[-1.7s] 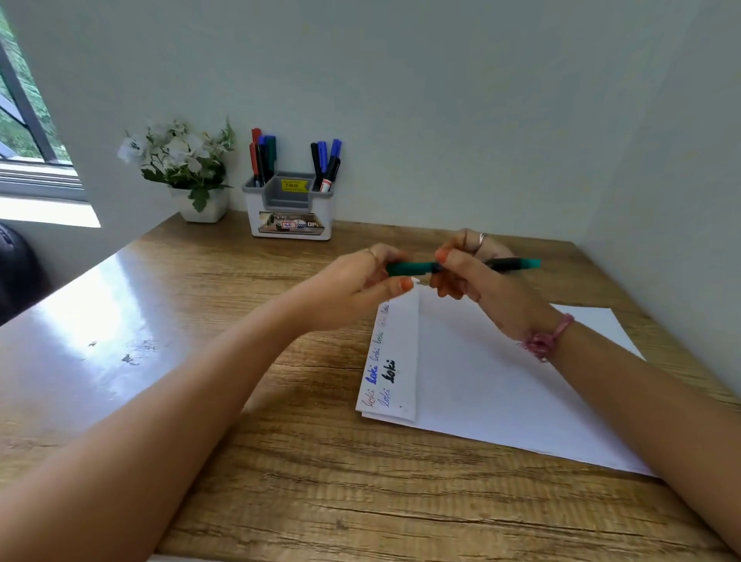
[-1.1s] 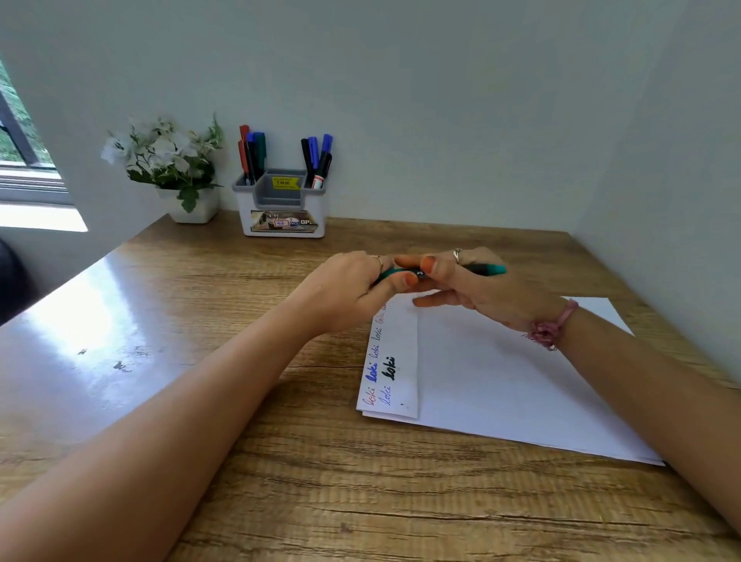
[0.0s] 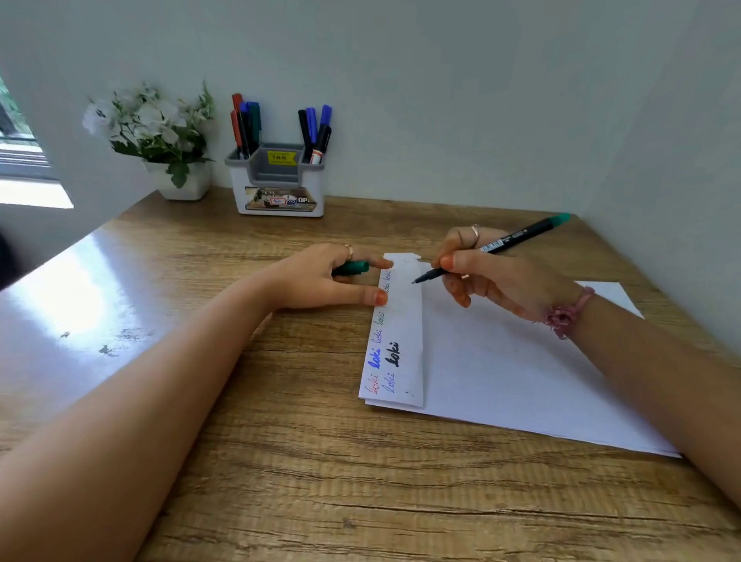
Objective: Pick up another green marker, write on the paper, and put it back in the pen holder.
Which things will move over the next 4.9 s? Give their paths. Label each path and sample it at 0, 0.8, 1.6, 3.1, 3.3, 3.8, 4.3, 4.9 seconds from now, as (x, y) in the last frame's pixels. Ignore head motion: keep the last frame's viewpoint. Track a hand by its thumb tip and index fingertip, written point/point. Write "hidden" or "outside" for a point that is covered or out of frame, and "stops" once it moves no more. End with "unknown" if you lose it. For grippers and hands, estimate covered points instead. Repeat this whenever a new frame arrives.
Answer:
black marker with green end: (496, 247) (433, 261) (430, 262) (429, 258) (431, 259) (434, 254) (431, 256) (453, 233)
left hand: (385, 294)/(395, 260) (392, 311)/(396, 276) (386, 313)/(396, 275) (385, 314)/(397, 277) (385, 314)/(397, 276) (387, 306)/(381, 290) (387, 302)/(393, 280) (389, 296)/(385, 283)
right hand: (441, 262)/(439, 267) (401, 302)/(392, 306) (399, 305)/(389, 310) (395, 302)/(390, 306) (395, 302)/(390, 306) (399, 297)/(395, 299) (396, 299)/(392, 304) (416, 252)/(400, 253)

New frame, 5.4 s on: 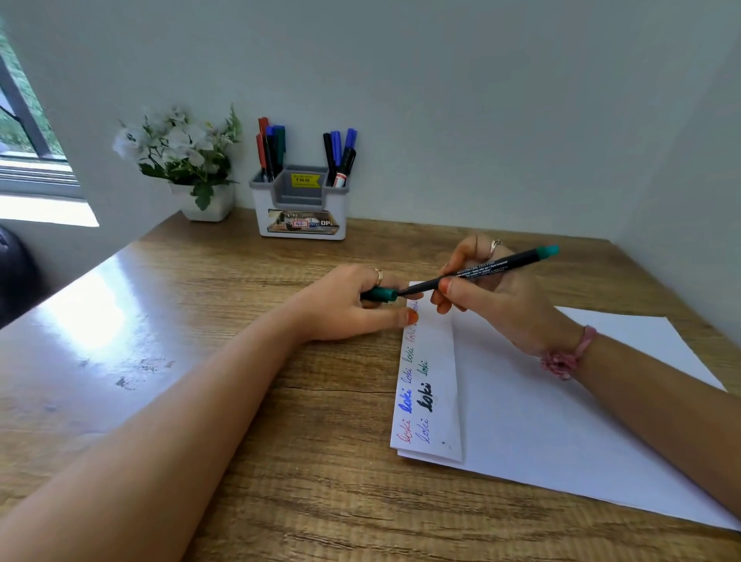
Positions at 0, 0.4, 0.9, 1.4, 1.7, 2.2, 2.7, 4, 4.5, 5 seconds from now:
black marker with green end: (479, 271) (474, 282) (461, 290) (440, 261) (441, 252) (439, 264) (427, 271) (333, 157) (344, 168) (344, 168)
green marker cap: (377, 294) (375, 285) (375, 284) (377, 254) (379, 237) (382, 245) (372, 240) (330, 132) (345, 150) (345, 150)
left hand: (420, 311)/(425, 310) (413, 292)/(416, 286) (406, 290)/(410, 293) (392, 251)/(386, 237) (383, 234)/(381, 230) (390, 245)/(389, 234) (391, 245)/(386, 235) (341, 138)/(327, 127) (338, 149)/(317, 136) (394, 231)/(401, 223)
right hand: (444, 282)/(450, 272) (426, 293)/(431, 273) (422, 297)/(416, 276) (444, 268)/(459, 258) (446, 261)/(453, 246) (450, 265)/(450, 258) (432, 279)/(427, 269) (431, 300)/(413, 297) (431, 301)/(414, 298) (431, 306)/(422, 300)

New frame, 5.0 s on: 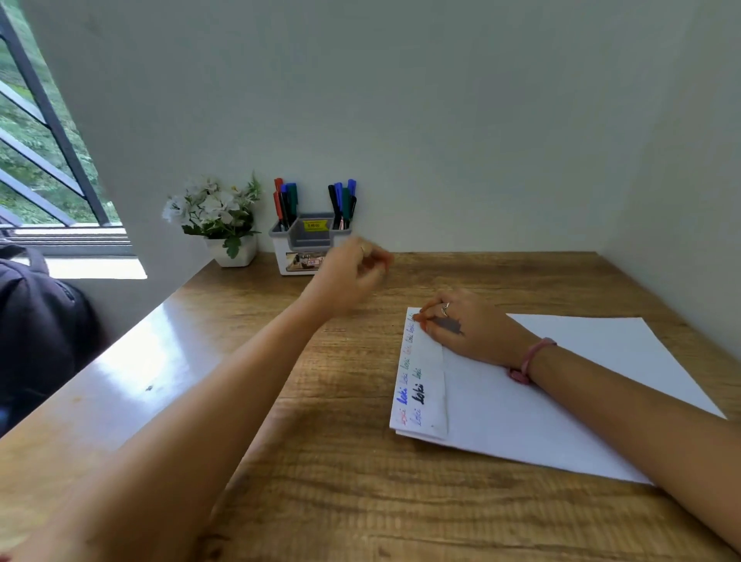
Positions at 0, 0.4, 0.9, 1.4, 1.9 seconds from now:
left hand: (386, 263)/(393, 256) (405, 365)/(412, 335) (402, 358)/(411, 329) (400, 344)/(403, 325) (391, 332)/(399, 320)
right hand: (424, 323)/(418, 319) (427, 332)/(431, 332) (434, 351)/(423, 314) (433, 341)/(427, 315) (433, 336)/(430, 309)

